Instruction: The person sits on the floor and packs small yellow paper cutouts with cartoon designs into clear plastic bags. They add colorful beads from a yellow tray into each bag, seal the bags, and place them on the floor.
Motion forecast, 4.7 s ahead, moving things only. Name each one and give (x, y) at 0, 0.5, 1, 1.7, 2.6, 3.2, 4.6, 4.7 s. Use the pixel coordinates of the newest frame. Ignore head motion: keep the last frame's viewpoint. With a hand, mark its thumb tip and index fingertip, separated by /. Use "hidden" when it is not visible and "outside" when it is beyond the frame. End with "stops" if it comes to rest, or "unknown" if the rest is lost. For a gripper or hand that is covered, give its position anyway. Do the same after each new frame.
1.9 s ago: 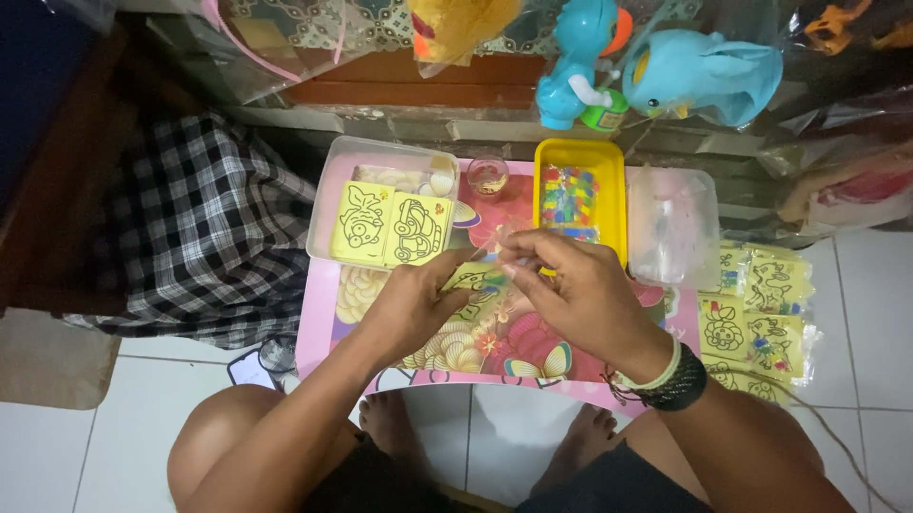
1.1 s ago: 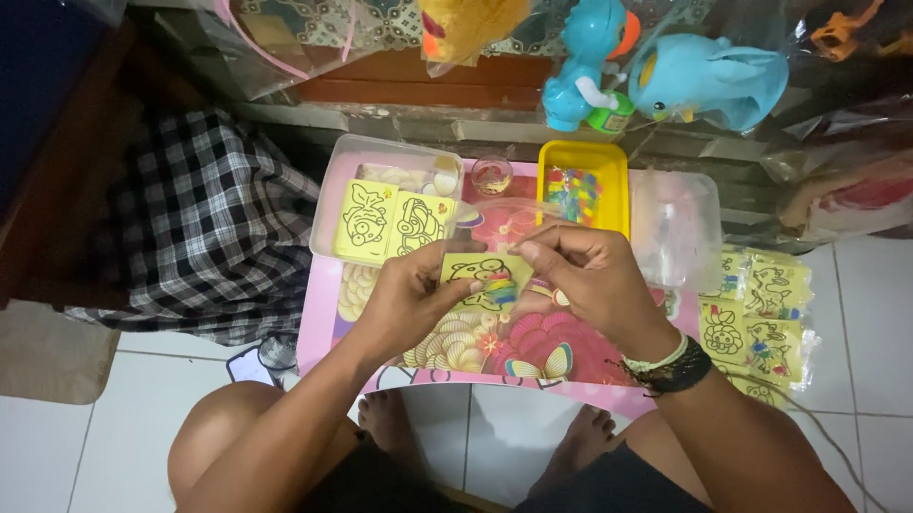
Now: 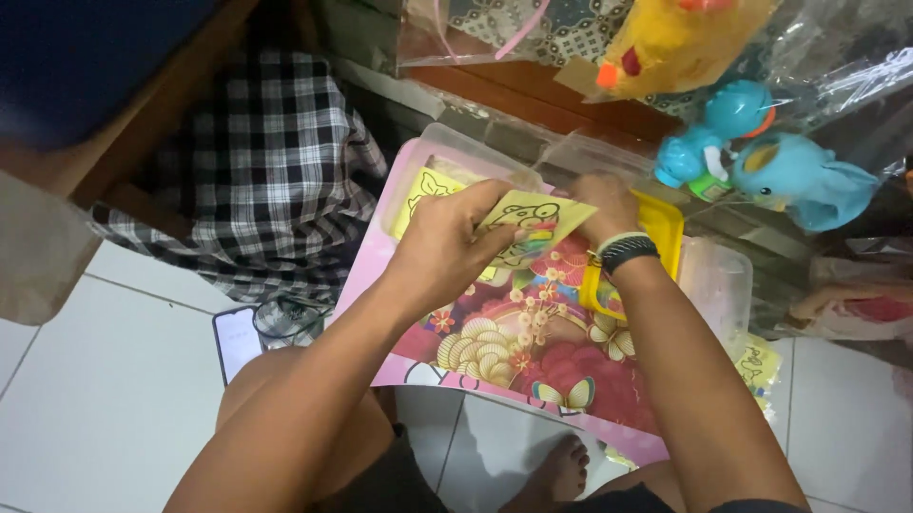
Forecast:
yellow cartoon card in clear bag with beads: (531, 228) (525, 230) (560, 284) (561, 308) (599, 310) (593, 315) (570, 297) (568, 305)
thin wooden toothpick: hidden (615, 218) (647, 281) hidden hidden hidden hidden hidden
left hand: (517, 239)/(518, 205) (508, 237)/(515, 204) (536, 288)/(553, 258) (551, 312)/(545, 302) (567, 291)/(571, 290) (574, 303)/(602, 264) (547, 283)/(549, 284) (538, 282)/(544, 282)
right hand: (561, 198)/(576, 206) (642, 225)/(642, 221) (685, 293)/(684, 283) (648, 313)/(651, 286) (644, 304)/(675, 245) (632, 272)/(617, 279) (604, 284)/(600, 285) (608, 279)/(602, 282)

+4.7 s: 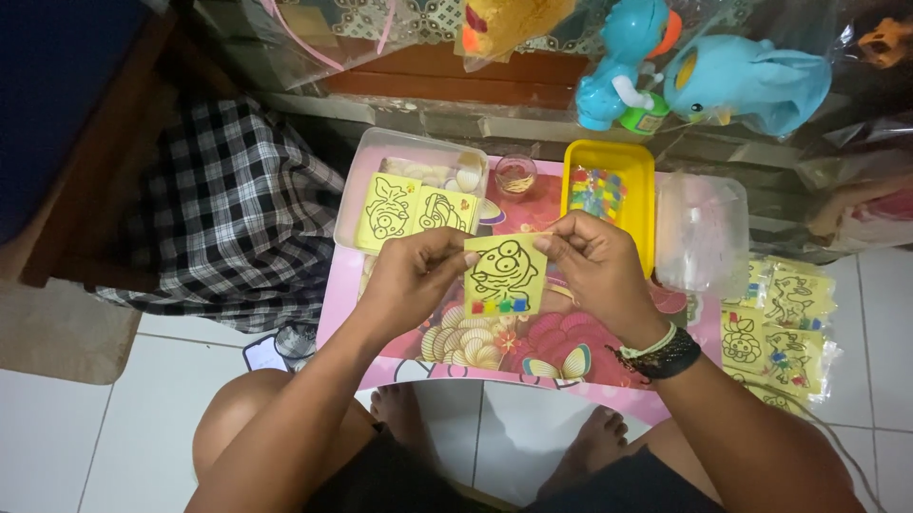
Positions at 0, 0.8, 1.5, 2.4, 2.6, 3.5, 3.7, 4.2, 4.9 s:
yellow cartoon card in clear bag with beads: (504, 275) (730, 255) (777, 396) (686, 332) (711, 331) hidden hidden hidden hidden
clear plastic bag: hidden hidden hidden hidden hidden hidden hidden (688, 225) (533, 288)
left hand: (468, 261)/(475, 259) (509, 234)/(515, 221) (395, 187)/(395, 176) (473, 235)/(477, 225) (482, 243)/(486, 227) (480, 267)/(490, 249) (480, 261)/(494, 242) (472, 264)/(478, 242) (510, 289)/(517, 279)
right hand: (542, 238)/(539, 242) (768, 253)/(777, 258) (793, 398)/(801, 395) (702, 329)/(710, 337) (757, 295)/(757, 300) (678, 243)/(694, 244) (696, 236)/(697, 232) (714, 200)/(712, 194) (548, 275)/(548, 250)

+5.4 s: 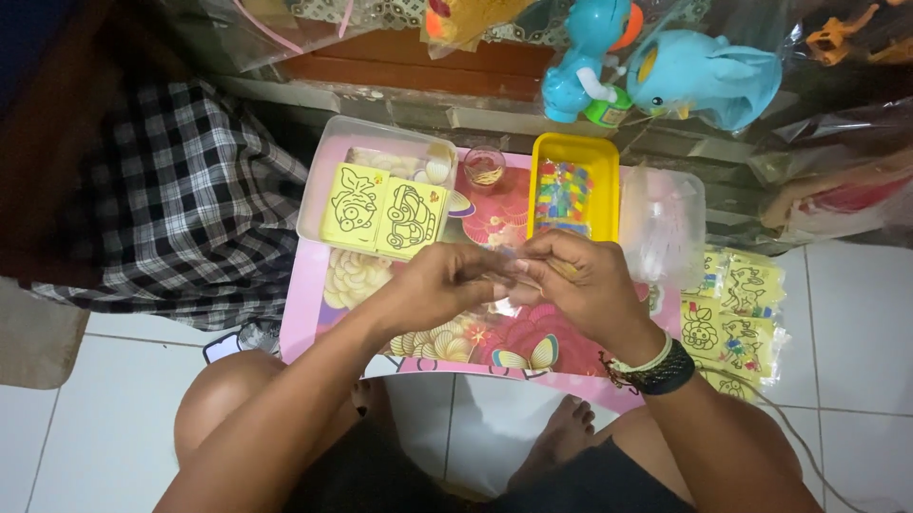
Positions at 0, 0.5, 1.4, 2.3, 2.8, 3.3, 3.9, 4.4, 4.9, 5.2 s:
yellow card with goldfish drawing: (355, 204) (355, 204) (355, 204) (355, 204) (362, 201) (538, 140) (533, 202) (564, 187) (534, 203) (517, 224)
clear plastic bag: (511, 285) (496, 254) (466, 254) (250, 126) (262, 125) (364, 187) (465, 284) (468, 274) (470, 277) (470, 289)
left hand: (499, 292)/(511, 268) (483, 275)/(486, 268) (453, 252)/(460, 239) (249, 163)/(245, 148) (260, 162)/(257, 147) (349, 202)/(348, 199) (473, 273)/(477, 256) (468, 270)/(475, 247) (461, 268)/(471, 248) (467, 279)/(472, 269)
right hand: (522, 265)/(516, 258) (532, 251)/(535, 221) (481, 228)/(479, 217) (370, 187)/(372, 168) (388, 187)/(387, 169) (582, 170)/(591, 178) (582, 217)/(589, 246) (602, 209)/(604, 228) (579, 222)/(584, 237) (571, 229)/(575, 245)

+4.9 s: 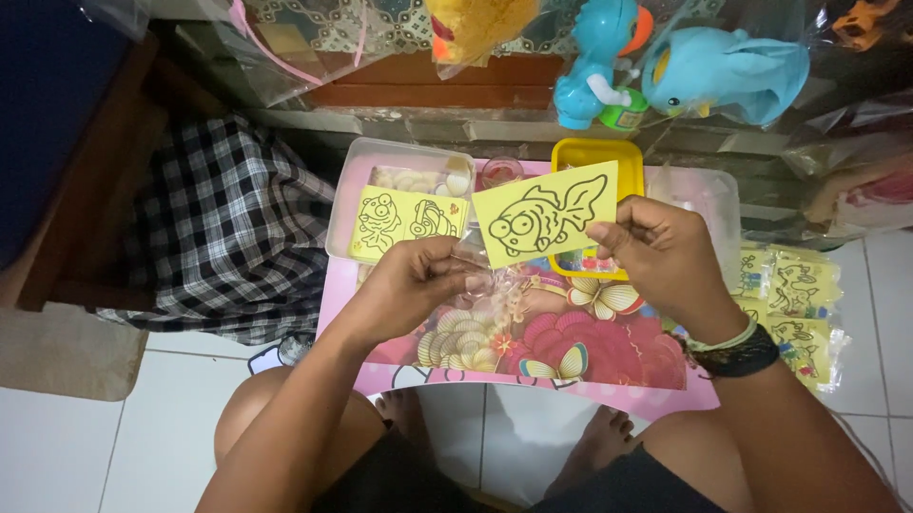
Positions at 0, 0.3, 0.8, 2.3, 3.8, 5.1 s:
yellow card with goldfish drawing: (546, 214) (530, 236) (565, 199) (567, 205) (606, 177) (558, 224)
clear plastic bag: (485, 292) (486, 304) (490, 293) (499, 290) (452, 203) (466, 216)
left hand: (476, 283)/(485, 262) (483, 294)/(487, 283) (479, 292)/(485, 273) (479, 306)/(495, 282) (439, 222)/(452, 204) (485, 241)/(488, 241)
right hand: (594, 230)/(601, 246) (586, 239)/(591, 254) (614, 213)/(615, 228) (615, 228)/(618, 233) (665, 201)/(664, 211) (616, 215)/(603, 221)

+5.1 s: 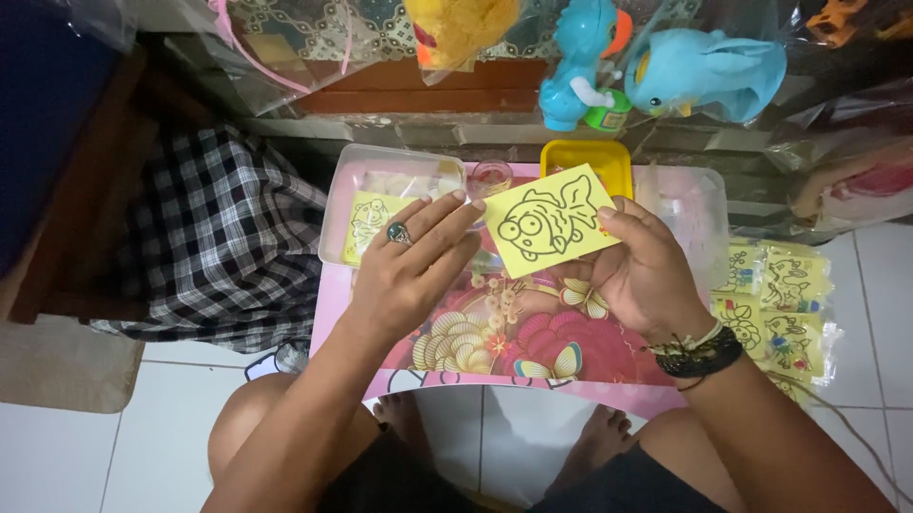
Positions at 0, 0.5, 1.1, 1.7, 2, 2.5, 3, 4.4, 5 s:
yellow card with goldfish drawing: (549, 221) (546, 239) (557, 242) (543, 242) (555, 214) (539, 227) (547, 240) (510, 273) (486, 284)
clear plastic bag: (456, 214) (485, 293) (496, 313) (498, 312) (496, 301) (490, 297) (492, 298) (506, 280) (489, 281)
left hand: (476, 238)/(479, 238) (495, 291)/(489, 282) (515, 318)/(508, 232) (492, 306)/(501, 263) (493, 304)/(496, 255) (494, 296)/(493, 264) (488, 300)/(493, 270) (497, 303)/(498, 287) (497, 285)/(497, 261)
right hand: (605, 210)/(593, 216) (596, 222)/(598, 227) (594, 229)/(607, 219) (580, 234)/(598, 224) (600, 217)/(603, 210) (585, 231)/(586, 232) (598, 236)/(595, 238) (555, 263)/(545, 249) (521, 282)/(512, 267)

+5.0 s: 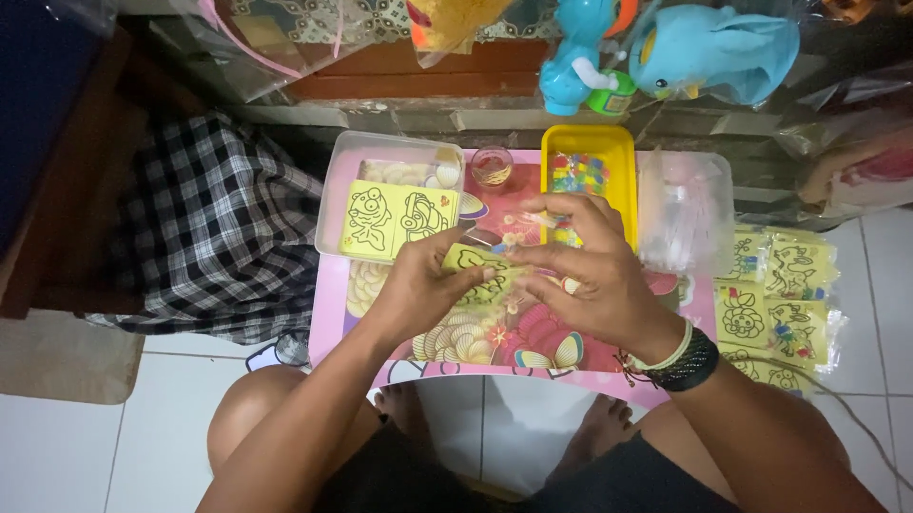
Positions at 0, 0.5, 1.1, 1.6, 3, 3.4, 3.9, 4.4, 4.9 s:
yellow card with goldfish drawing: (481, 278) (476, 267) (485, 273) (451, 257) (458, 252) (484, 266) (500, 276) (467, 231) (388, 194)
clear plastic bag: (484, 275) (481, 262) (491, 260) (454, 247) (461, 240) (490, 253) (507, 270) (470, 227) (388, 180)
strip of colorful beads: hidden hidden hidden (572, 176) (601, 170) (612, 203) (548, 247) (482, 228) (397, 191)
left hand: (493, 278)/(492, 253) (491, 279)/(499, 247) (479, 279)/(477, 248) (442, 268)/(430, 249) (444, 265)/(438, 249) (469, 278)/(462, 265) (487, 292)/(493, 258) (470, 248)/(451, 232) (389, 211)/(366, 193)
right hand: (517, 276)/(507, 260) (508, 271)/(502, 270) (539, 237)/(541, 234) (577, 205)/(579, 180) (626, 166)/(628, 151) (610, 214)/(615, 199) (552, 254)/(542, 240) (579, 194)/(574, 173) (499, 163)/(499, 159)

